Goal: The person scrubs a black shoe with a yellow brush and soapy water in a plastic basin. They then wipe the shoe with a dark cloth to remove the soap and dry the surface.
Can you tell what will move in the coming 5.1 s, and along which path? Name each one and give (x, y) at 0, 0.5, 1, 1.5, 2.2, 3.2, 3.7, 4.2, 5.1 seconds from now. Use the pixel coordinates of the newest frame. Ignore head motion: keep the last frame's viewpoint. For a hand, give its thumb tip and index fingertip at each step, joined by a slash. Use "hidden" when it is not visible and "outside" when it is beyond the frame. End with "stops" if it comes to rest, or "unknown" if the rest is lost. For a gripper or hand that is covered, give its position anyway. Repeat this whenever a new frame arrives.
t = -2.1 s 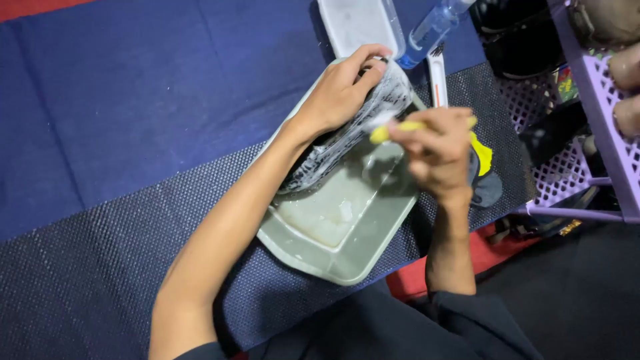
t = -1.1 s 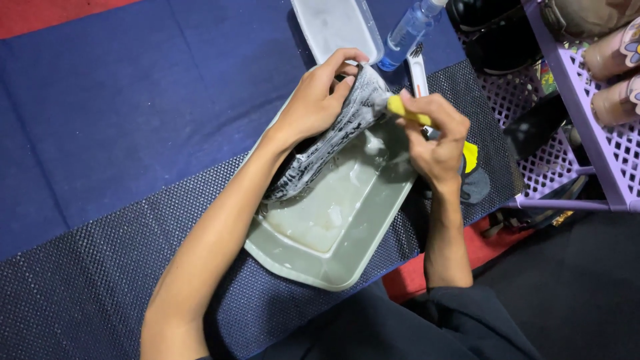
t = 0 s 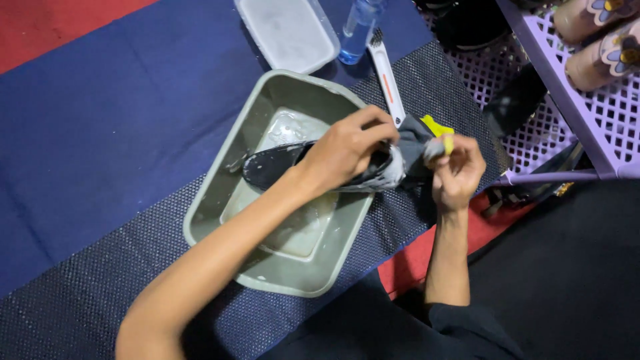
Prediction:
black slip-on shoe: (322, 168) (323, 164) (325, 168) (324, 169) (321, 173) (305, 206) (305, 214) stops
yellow scrub brush: (444, 148) (425, 171) (422, 175) (420, 167) (422, 176) (400, 198) (387, 190) (374, 183) (389, 215)
left hand: (383, 141)/(393, 143) (386, 136)/(396, 142) (378, 139)/(393, 139) (375, 139)/(393, 141) (382, 150)/(394, 152) (357, 242)/(358, 231) (354, 260)/(350, 239) (358, 250)/(342, 242) (373, 269)/(356, 241)
right hand: (439, 156)/(443, 137) (423, 162)/(425, 167) (426, 170)/(432, 175) (421, 162)/(426, 167) (414, 170)/(417, 172) (418, 226)/(386, 214) (398, 196)/(371, 199) (392, 203)/(359, 186) (381, 219)/(383, 219)

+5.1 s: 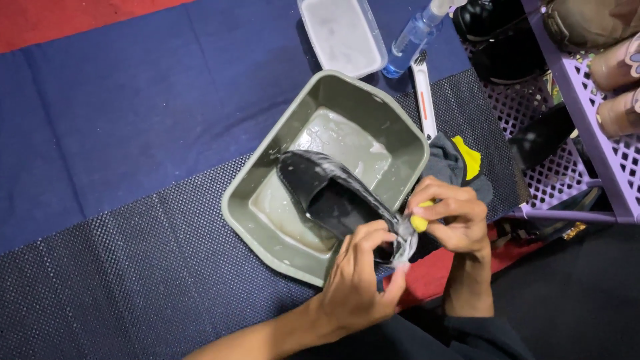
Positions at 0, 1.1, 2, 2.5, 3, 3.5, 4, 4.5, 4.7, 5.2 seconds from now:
black slip-on shoe: (345, 203) (353, 196) (356, 197) (356, 199) (330, 194) (324, 195) (321, 194) (324, 195) (321, 195) (309, 196)
yellow scrub brush: (422, 215) (384, 257) (376, 219) (385, 203) (379, 195) (367, 195) (368, 186) (393, 164) (382, 178) (382, 180)
left hand: (401, 263)/(391, 233) (324, 262)/(312, 246) (339, 270)/(323, 241) (333, 267)/(315, 236) (300, 247)/(289, 239) (325, 254)/(271, 220) (319, 253)/(268, 217) (314, 257)/(269, 216) (307, 256)/(267, 213) (295, 249)/(243, 203)
right hand: (413, 218)/(416, 218) (389, 259)/(373, 267) (373, 217)/(356, 216) (394, 204)/(372, 204) (375, 193)/(371, 194) (373, 197)/(357, 194) (382, 192)/(359, 189) (386, 166)/(386, 156) (383, 181)/(372, 171) (387, 184)/(383, 184)

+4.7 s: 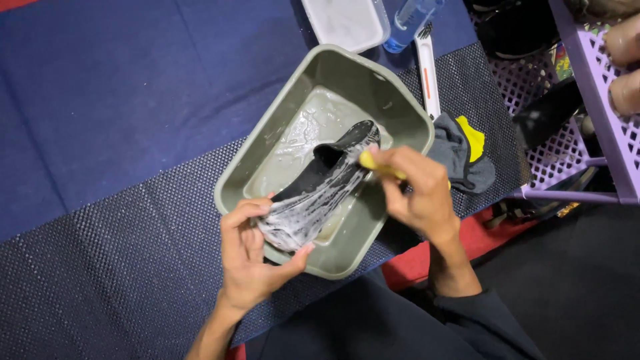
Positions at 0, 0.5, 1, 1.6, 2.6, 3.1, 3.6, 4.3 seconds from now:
black slip-on shoe: (320, 187) (308, 188) (302, 185) (303, 188) (315, 190) (310, 185) (299, 182) (290, 177)
yellow scrub brush: (384, 167) (384, 169) (382, 154) (386, 150) (383, 159) (382, 142) (380, 132) (367, 143)
left hand: (307, 252)/(263, 209) (293, 244)/(236, 199) (292, 232)/(226, 199) (297, 243)/(231, 210) (311, 256)/(266, 238) (304, 257)/(259, 229) (292, 243)/(236, 212) (285, 227)/(215, 199)
right hand: (386, 170)/(373, 160) (389, 173)/(386, 174) (390, 161)/(379, 151) (396, 159)/(375, 138) (391, 166)/(370, 146) (387, 146)/(374, 137) (383, 137)/(369, 119) (361, 146)/(357, 122)

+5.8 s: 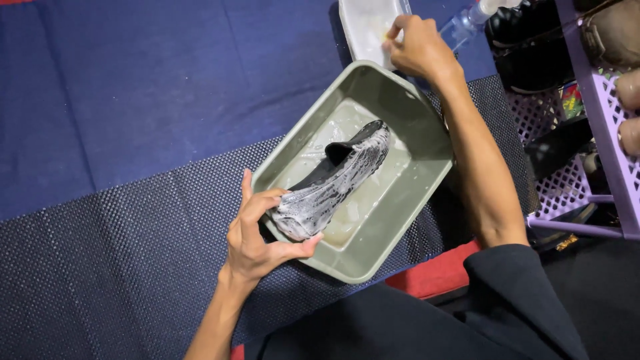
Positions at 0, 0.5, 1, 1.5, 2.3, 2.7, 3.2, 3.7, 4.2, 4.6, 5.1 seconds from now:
yellow scrub brush: (390, 42) (385, 42) (387, 42) (388, 42) hidden hidden outside outside (431, 74) (357, 206) (346, 218)
left hand: (325, 239)/(274, 201) (325, 237)/(275, 201) (325, 238)/(275, 201) (325, 239)/(275, 200) (325, 237)/(276, 200) (325, 238)/(275, 201) (325, 239)/(275, 201) (326, 238)/(275, 201) (324, 233)/(273, 200) stops

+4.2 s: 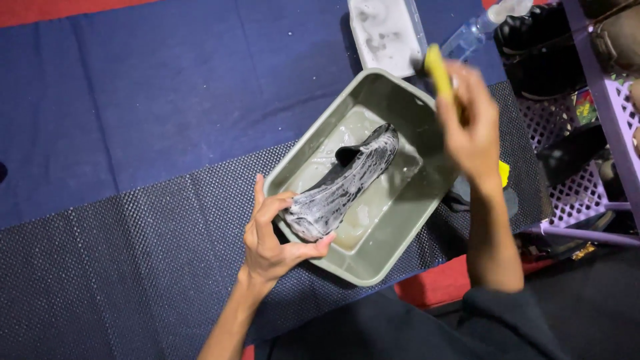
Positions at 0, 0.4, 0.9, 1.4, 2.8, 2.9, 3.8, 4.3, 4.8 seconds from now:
yellow scrub brush: (442, 82) (369, 209) (358, 221) (368, 201) (362, 215) (361, 213) (363, 225) (373, 215) (394, 191)
left hand: (336, 235)/(288, 202) (334, 227)/(289, 201) (335, 232)/(291, 205) (339, 237)/(299, 211) (342, 241)/(295, 210) (342, 247)/(296, 212) (342, 246)/(291, 209) (334, 232)/(290, 206) (334, 227)/(286, 203)
right hand: (437, 95)/(438, 70) (375, 218)/(363, 206) (371, 222)/(367, 211) (376, 200)/(374, 185) (358, 230)/(352, 210) (360, 225)/(354, 200) (361, 243)/(354, 224) (362, 234)/(357, 231) (385, 209)/(380, 202)

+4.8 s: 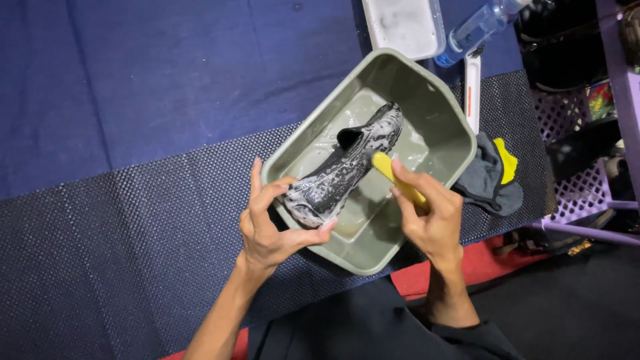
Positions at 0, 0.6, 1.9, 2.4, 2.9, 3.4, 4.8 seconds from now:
yellow scrub brush: (399, 181) (396, 178) (421, 148) (418, 157) (421, 148) (431, 141) (398, 181)
left hand: (335, 216)/(286, 190) (332, 213)/(284, 189) (332, 212)/(284, 187) (331, 210)/(282, 187) (334, 216)/(297, 190) (337, 227)/(309, 200) (336, 226)/(306, 198)
right hand: (389, 200)/(383, 192) (400, 180)/(399, 163) (409, 160)/(408, 141) (406, 174)/(404, 159) (409, 164)/(406, 146) (419, 160)/(415, 141) (397, 184)/(391, 167)

